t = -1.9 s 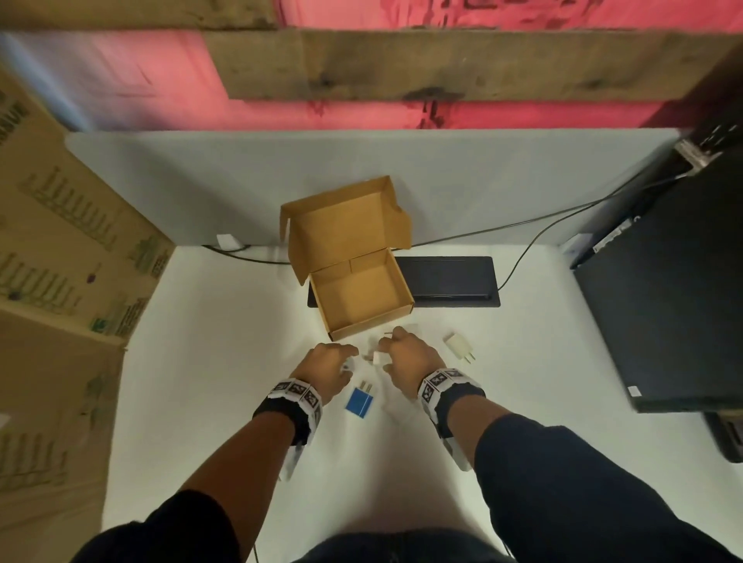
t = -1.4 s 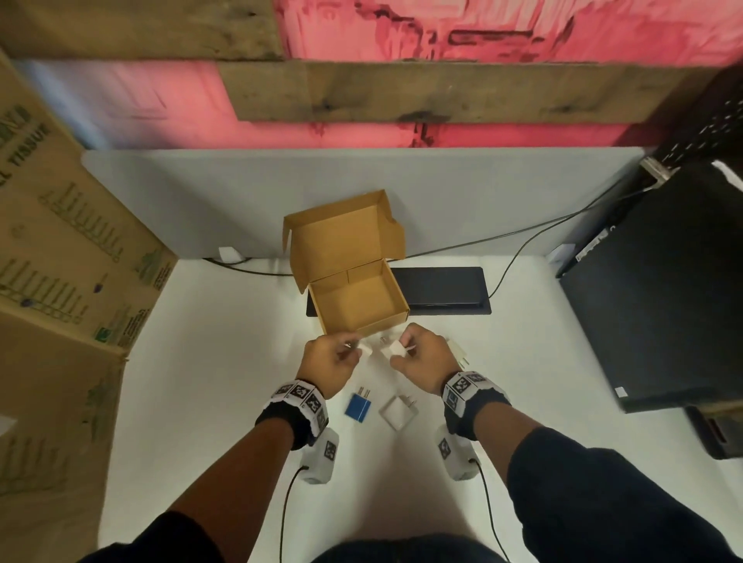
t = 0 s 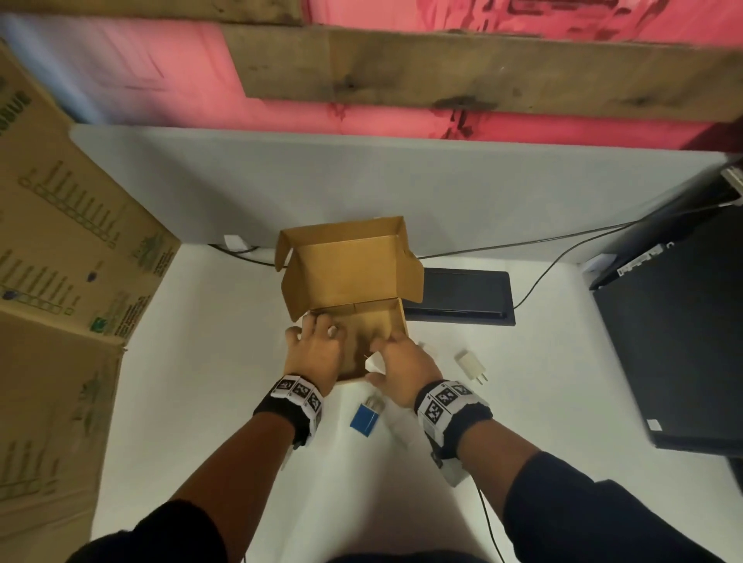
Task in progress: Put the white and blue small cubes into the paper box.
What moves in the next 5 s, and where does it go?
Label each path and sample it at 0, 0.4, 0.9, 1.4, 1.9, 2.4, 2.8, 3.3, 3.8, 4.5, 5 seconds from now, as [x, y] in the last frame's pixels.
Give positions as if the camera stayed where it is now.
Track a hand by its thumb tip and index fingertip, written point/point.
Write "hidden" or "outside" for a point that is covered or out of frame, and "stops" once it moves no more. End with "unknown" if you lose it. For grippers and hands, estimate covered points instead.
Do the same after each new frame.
brown cardboard box with lid: [352, 304] [353, 307] [376, 312] [378, 313] [379, 313] [374, 309] [377, 311] [380, 326] stops
blue charger cube: [365, 419] [365, 419] [365, 419] [365, 419] [365, 419] [365, 419] [365, 419] [365, 419] [359, 425] [374, 367] [369, 377]
small white charger cube: [332, 331] [331, 335] [340, 331] [341, 337] [343, 339] [341, 339] [345, 341] [345, 352] stops
white charger cube: [375, 362] [356, 336] [363, 328] [359, 341] [350, 374] stops
left hand: [330, 361]/[334, 347] [334, 335]/[310, 326] [344, 329]/[336, 329] [340, 333]/[340, 341] [344, 336]/[341, 338] [340, 338]/[335, 346] [341, 334]/[335, 337] [358, 368]/[335, 347] [351, 378]/[333, 349] [362, 363]/[344, 345] [369, 372]/[343, 353]
right hand: [367, 375]/[371, 353] [349, 346]/[348, 335] [347, 342]/[349, 333] [358, 351]/[370, 333] [362, 381]/[354, 370] [350, 370]/[352, 367] [359, 362]/[362, 357] [359, 433]/[372, 422] [355, 449]/[354, 418] [380, 373]/[376, 362] [385, 374]/[383, 363]

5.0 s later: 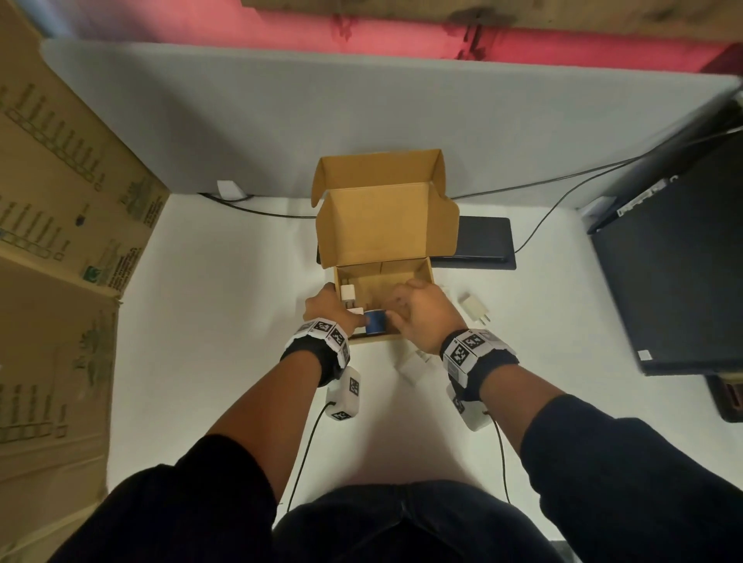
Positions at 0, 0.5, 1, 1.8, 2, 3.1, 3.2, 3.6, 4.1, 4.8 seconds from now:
blue charger cube: [375, 322] [383, 337] stops
white charger cube: [413, 367] [414, 368] [390, 362] [376, 300] stops
white charger cube: hidden hidden hidden hidden hidden [466, 328] [463, 346] [467, 367] [464, 312] [400, 328]
left hand: [375, 316]/[347, 300] [368, 328]/[343, 313] [380, 323]/[343, 306] [376, 330]/[346, 310] [377, 329]/[347, 309] [382, 319]/[343, 290] [384, 322]/[336, 283] [383, 334]/[335, 277] stops
right hand: [392, 314]/[390, 305] [399, 377]/[420, 356] [389, 385]/[395, 363] [384, 313]/[377, 286] [386, 316]/[377, 299] [457, 331]/[463, 317] [449, 360]/[462, 332] [474, 411]/[457, 355] [449, 322]/[465, 305] [403, 339]/[385, 315]

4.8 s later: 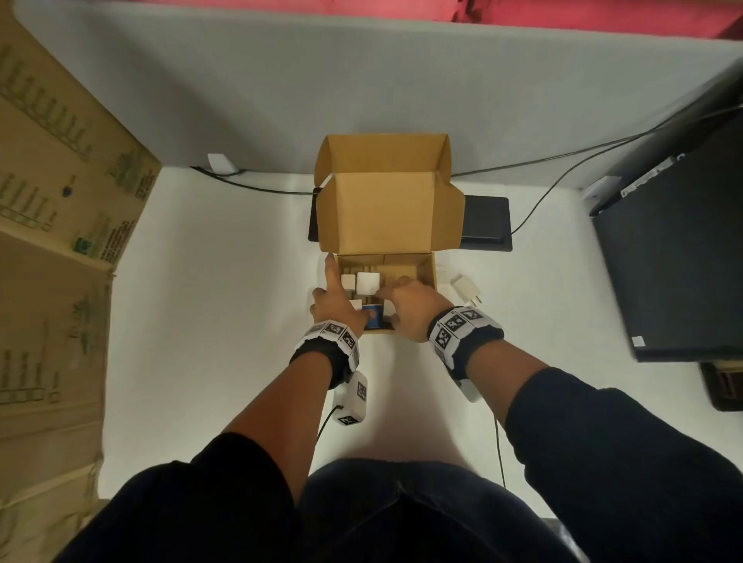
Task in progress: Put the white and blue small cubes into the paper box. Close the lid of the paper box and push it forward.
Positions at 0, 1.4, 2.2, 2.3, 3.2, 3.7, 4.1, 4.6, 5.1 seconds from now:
oblong white charger: [442, 277] [449, 282] [404, 285] [406, 287] [420, 314] stops
cream white charger: [466, 288] hidden hidden hidden [461, 296] [429, 278] [397, 284] [391, 280] [398, 283]
left hand: [370, 313]/[328, 255] [392, 315]/[326, 254] [390, 311]/[328, 256] [390, 311]/[329, 256] [391, 313]/[329, 255] [392, 312]/[330, 255] [392, 311]/[334, 257] [396, 308]/[335, 255] [343, 222]/[337, 200]
right hand: [391, 318]/[375, 294] [437, 299]/[446, 258] [405, 279]/[416, 280] [415, 279]/[412, 272] [470, 314]/[459, 285] [423, 291]/[431, 270] [419, 284]/[408, 282] [405, 277]/[402, 279] [455, 223]/[457, 205]

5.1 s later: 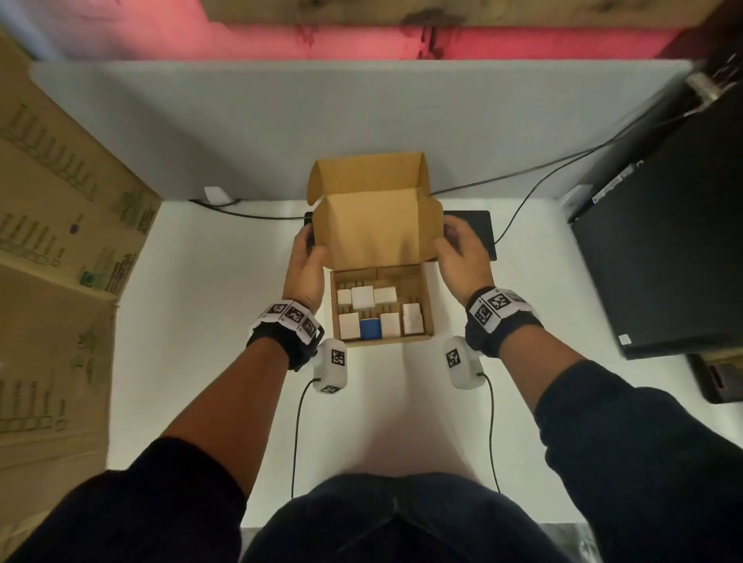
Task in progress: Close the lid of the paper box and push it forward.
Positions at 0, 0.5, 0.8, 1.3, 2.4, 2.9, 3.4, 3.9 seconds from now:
brown cardboard box with lid: [377, 265] [387, 300] [389, 318] [390, 336] [395, 314] [400, 294] stops
left hand: [331, 242]/[326, 222] [302, 261]/[334, 261] [328, 277]/[345, 283] [357, 355]/[349, 362] [354, 338]/[345, 313] [369, 321]/[359, 303] [364, 329]/[358, 299] [365, 323]/[351, 295]
right hand: [435, 237]/[437, 221] [453, 263]/[433, 259] [444, 279]/[430, 287] [431, 379]/[437, 364] [435, 354]/[447, 343] [436, 337]/[455, 327] [446, 337]/[453, 327] [443, 325]/[447, 323]

